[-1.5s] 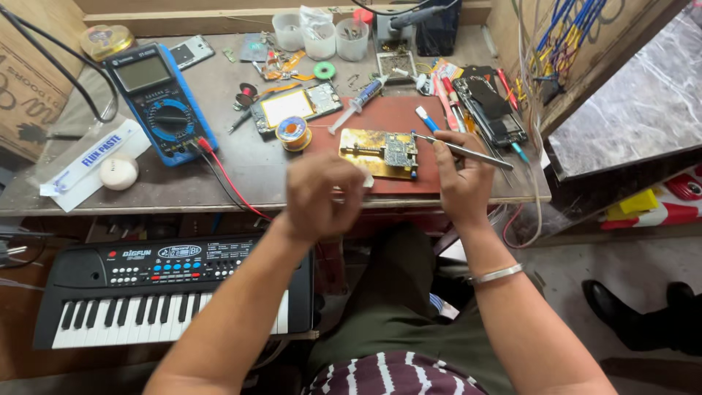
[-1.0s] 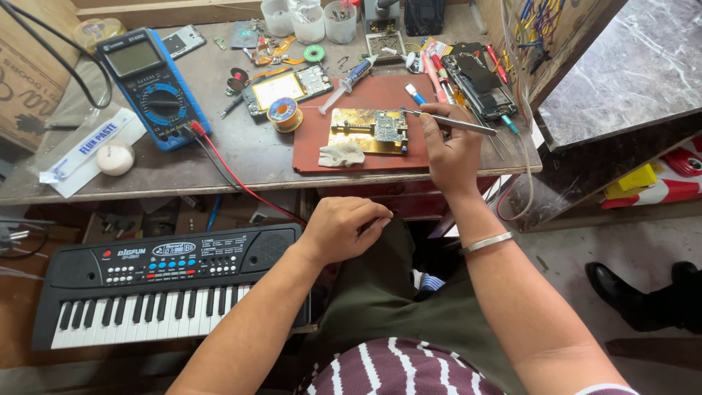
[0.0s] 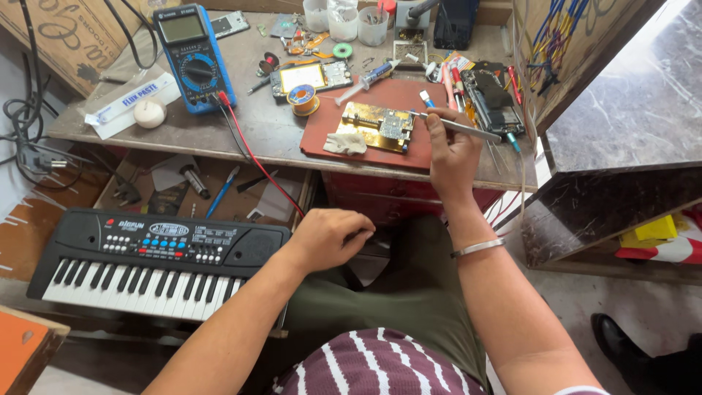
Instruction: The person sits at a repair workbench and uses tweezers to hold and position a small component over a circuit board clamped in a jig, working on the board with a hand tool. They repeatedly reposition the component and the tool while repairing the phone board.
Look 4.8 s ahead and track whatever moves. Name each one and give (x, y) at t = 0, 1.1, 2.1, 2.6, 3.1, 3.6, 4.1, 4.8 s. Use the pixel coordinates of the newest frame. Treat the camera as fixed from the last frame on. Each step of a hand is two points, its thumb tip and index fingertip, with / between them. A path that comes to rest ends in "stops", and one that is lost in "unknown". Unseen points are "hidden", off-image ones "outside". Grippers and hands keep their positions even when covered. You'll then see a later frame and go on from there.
steel scalpel-like hand tool: (454, 125) (456, 129) (449, 128) (452, 130) (466, 136) (451, 134) (446, 133) (445, 139)
crumpled off-white cloth: (344, 144) (365, 158) (321, 150) (319, 143) (316, 140) (329, 151) hidden hidden
left hand: (367, 237)/(368, 231) (366, 152)/(361, 132) (318, 137)/(322, 120) (318, 132)/(321, 123) (325, 132)/(321, 118) (345, 135)/(335, 107) (350, 128)/(346, 101) (346, 125)/(345, 105)

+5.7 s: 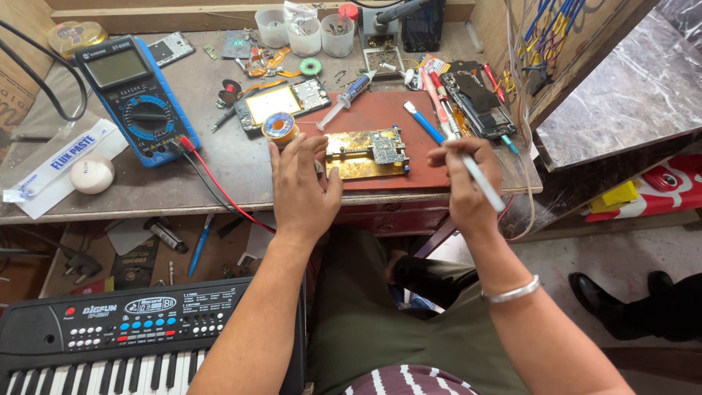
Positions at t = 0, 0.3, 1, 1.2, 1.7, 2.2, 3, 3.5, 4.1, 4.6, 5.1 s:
steel scalpel-like hand tool: (476, 174) (438, 189) (438, 145) (437, 135) (441, 151) (433, 147) (449, 158) stops
gold jig with clamped circuit board: (365, 154) (365, 154) (373, 152) (376, 152) (377, 152) (382, 154) (389, 157) stops
crumpled off-white cloth: hidden hidden hidden hidden (331, 175) (337, 183) (341, 187) (341, 186) (332, 177) (339, 182) (341, 181)
left hand: (334, 169)/(324, 141) (335, 167)/(325, 142) (345, 171)/(343, 152) (355, 178)/(356, 157) (350, 174)/(343, 150) (356, 180)/(354, 164) (365, 190)/(361, 170) (370, 183)/(360, 164) (348, 171)/(347, 157) (359, 177)/(354, 163) (362, 176)/(356, 162)
right hand: (453, 150)/(450, 143) (408, 178)/(425, 174) (412, 137)/(429, 131) (410, 128)/(430, 119) (432, 144)/(431, 133) (427, 139)/(424, 128) (432, 142)/(432, 142) stops

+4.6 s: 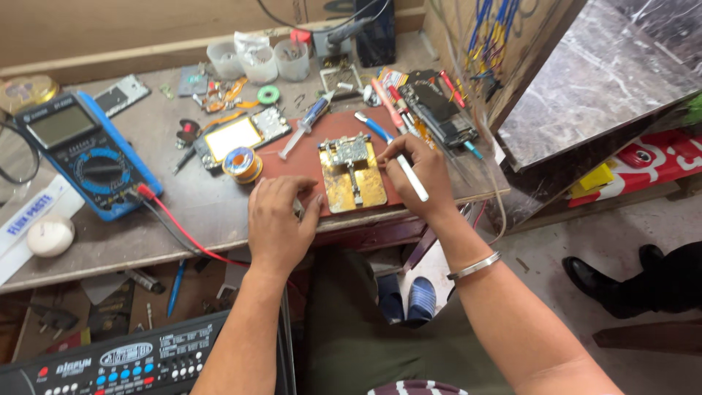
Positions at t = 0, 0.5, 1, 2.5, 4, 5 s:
steel scalpel-like hand tool: (408, 172) (407, 168) (406, 168) (403, 168) (425, 145) (421, 157)
left hand: (318, 199)/(311, 186) (321, 197)/(313, 184) (321, 196)/(312, 184) (321, 199)/(315, 185) (310, 197)/(305, 173) (301, 213)/(307, 179)
right hand: (392, 160)/(390, 157) (391, 157)/(388, 155) (388, 157)/(387, 155) (389, 155)/(384, 150) (398, 140)/(390, 130) (396, 149)/(400, 138)

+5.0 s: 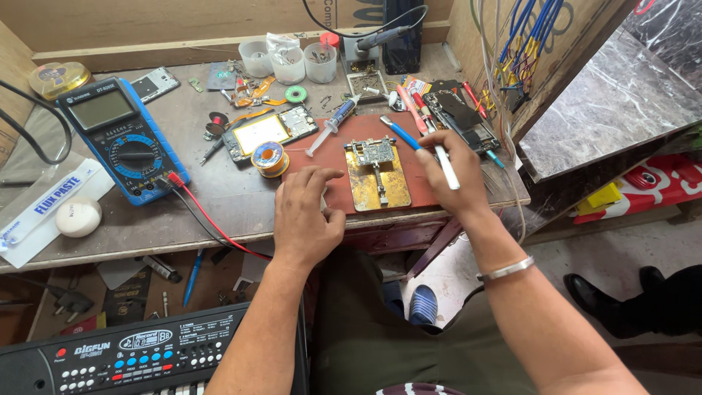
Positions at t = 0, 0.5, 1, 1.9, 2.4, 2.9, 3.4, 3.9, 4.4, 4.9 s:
steel scalpel-like hand tool: (444, 162) (431, 157) (457, 149) (439, 176) (447, 154) (436, 163) (443, 160) (447, 160) (450, 161) (460, 172)
blue-handled small brush: (404, 135) (404, 134) (419, 121) (341, 183) (340, 185) (338, 180) (339, 178) (349, 183) (343, 178) (332, 174)
crumpled off-white cloth: (324, 204) (298, 197) (271, 190) stops
left hand: (327, 209)/(336, 176) (292, 182)/(297, 164) (337, 188)/(332, 171) (323, 182)/(321, 183) (324, 181)/(318, 184) (338, 189)/(325, 178) (330, 184)/(318, 179) (344, 193)/(332, 189) (338, 192)/(339, 167) (334, 183)/(337, 168)
right hand: (421, 153)/(424, 143) (415, 150)/(421, 140) (436, 135)/(445, 134) (429, 175)/(423, 162) (434, 156)/(418, 154) (422, 163)/(406, 163) (433, 158)/(413, 158) (434, 157)/(416, 155) (435, 158)/(418, 155) (441, 166)/(432, 153)

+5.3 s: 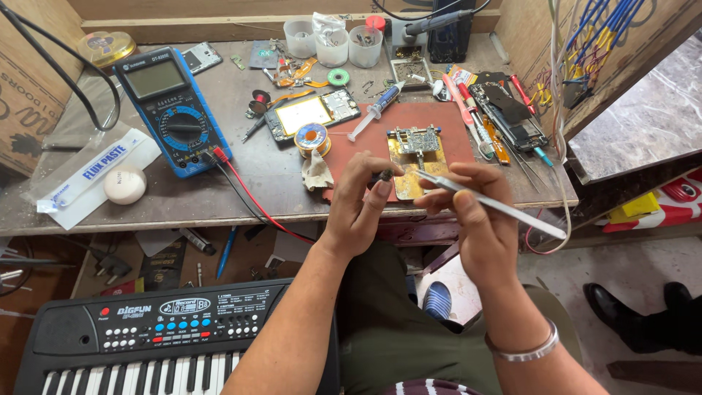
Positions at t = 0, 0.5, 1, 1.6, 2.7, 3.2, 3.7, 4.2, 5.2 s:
steel scalpel-like hand tool: (489, 204) (486, 229) (474, 224) (509, 237) (510, 234) (493, 225) (500, 222) (502, 229) (487, 220)
blue-handled small brush: (381, 177) (387, 187) (392, 188) (395, 191) (398, 191) stops
left hand: (387, 182)/(395, 172) (397, 193)/(397, 187) (403, 196)/(399, 186) (405, 198)/(400, 190) (409, 201)/(402, 190) (411, 204)/(404, 193) (410, 201)/(403, 190) (411, 202)/(404, 192) (415, 203)/(406, 193)
right hand: (466, 195)/(458, 173) (450, 215)/(451, 199) (432, 211)/(435, 201) (460, 213)/(460, 202) (457, 207)/(457, 197) (441, 203)/(440, 191) (446, 207)/(444, 194) (449, 208)/(448, 198) (440, 210)/(444, 196)

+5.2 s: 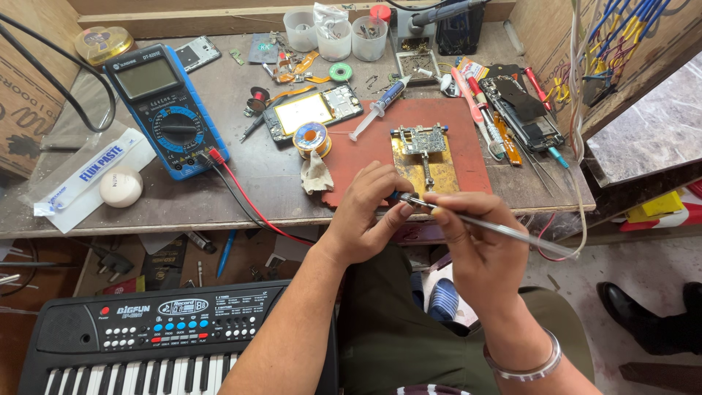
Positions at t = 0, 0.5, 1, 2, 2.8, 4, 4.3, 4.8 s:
steel scalpel-like hand tool: (491, 226) (470, 200) (500, 218) (503, 209) (484, 200) (489, 204) (468, 210) (501, 208)
right hand: (442, 214)/(446, 199) (473, 193)/(455, 194) (456, 208)/(461, 200) (473, 205)/(474, 196) (469, 195)/(462, 197) (475, 199)/(472, 198) (476, 202)/(462, 213) (470, 202)/(476, 196)

